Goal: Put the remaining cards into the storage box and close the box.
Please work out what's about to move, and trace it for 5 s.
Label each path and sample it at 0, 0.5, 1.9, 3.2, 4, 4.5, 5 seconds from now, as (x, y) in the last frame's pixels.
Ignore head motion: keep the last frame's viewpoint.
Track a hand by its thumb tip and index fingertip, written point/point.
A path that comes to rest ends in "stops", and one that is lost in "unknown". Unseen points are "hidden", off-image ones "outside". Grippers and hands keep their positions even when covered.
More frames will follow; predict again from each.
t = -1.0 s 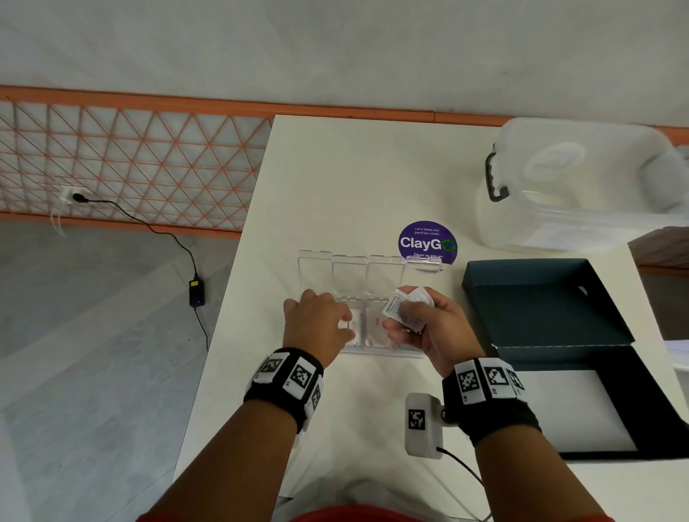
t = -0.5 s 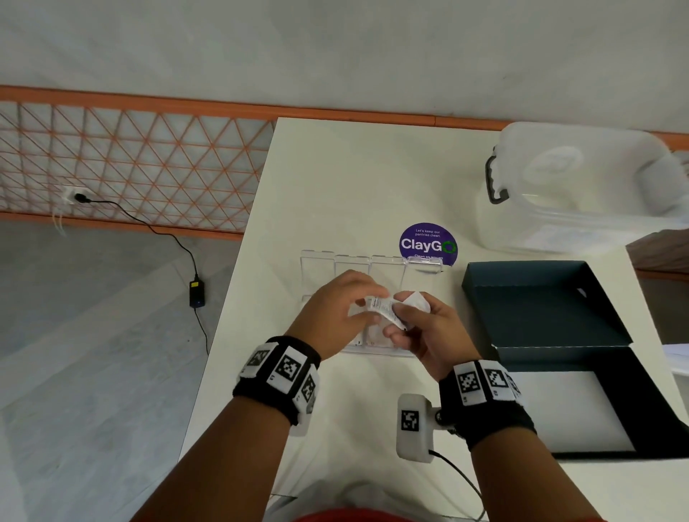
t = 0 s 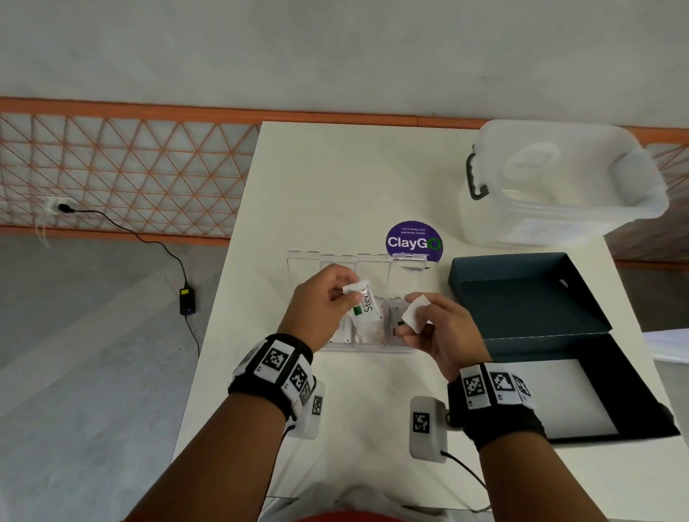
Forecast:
white Stevia packet with green logo: (364, 300) (407, 316) (404, 322) stops
white packet with red print: (417, 312) (456, 316) (372, 321) stops
left hand: (360, 293)/(359, 284) (412, 317)/(413, 304) (363, 314)/(370, 299) (312, 317)/(311, 303) (407, 344)/(413, 336) (496, 342)/(478, 327) (482, 339)/(489, 324)
right hand: (416, 315)/(404, 303) (456, 315)/(452, 304) (418, 305)/(416, 295) (421, 317)/(419, 309) (505, 334)/(500, 326) (616, 336)/(606, 330) (612, 329)/(597, 326)

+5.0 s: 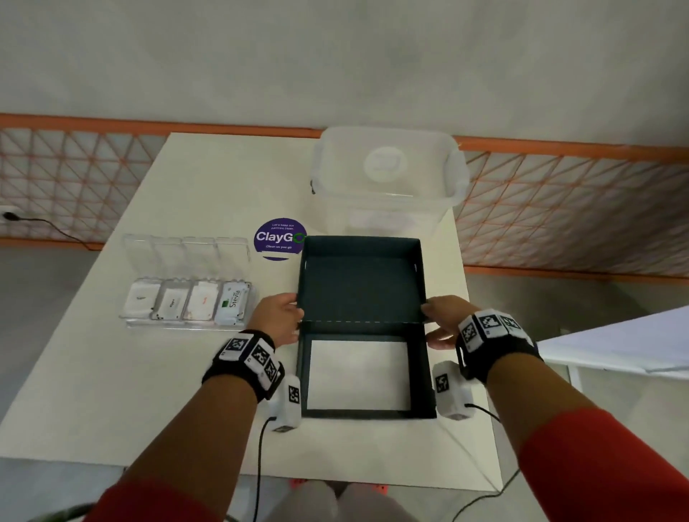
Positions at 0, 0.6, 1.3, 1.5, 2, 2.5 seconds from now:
dark green cardboard box with hinged lid: (363, 327) (365, 366) (385, 298) (411, 169) (390, 149) (379, 173)
left hand: (299, 316)/(308, 302) (312, 329)/(306, 308) (322, 287)/(319, 250) (326, 152)/(309, 145) (338, 128)/(333, 128) (367, 184)/(348, 206)
right hand: (421, 307)/(419, 307) (418, 344)/(419, 320) (453, 294)/(452, 261) (490, 185)/(498, 154) (448, 139)/(440, 144) (396, 181)/(389, 197)

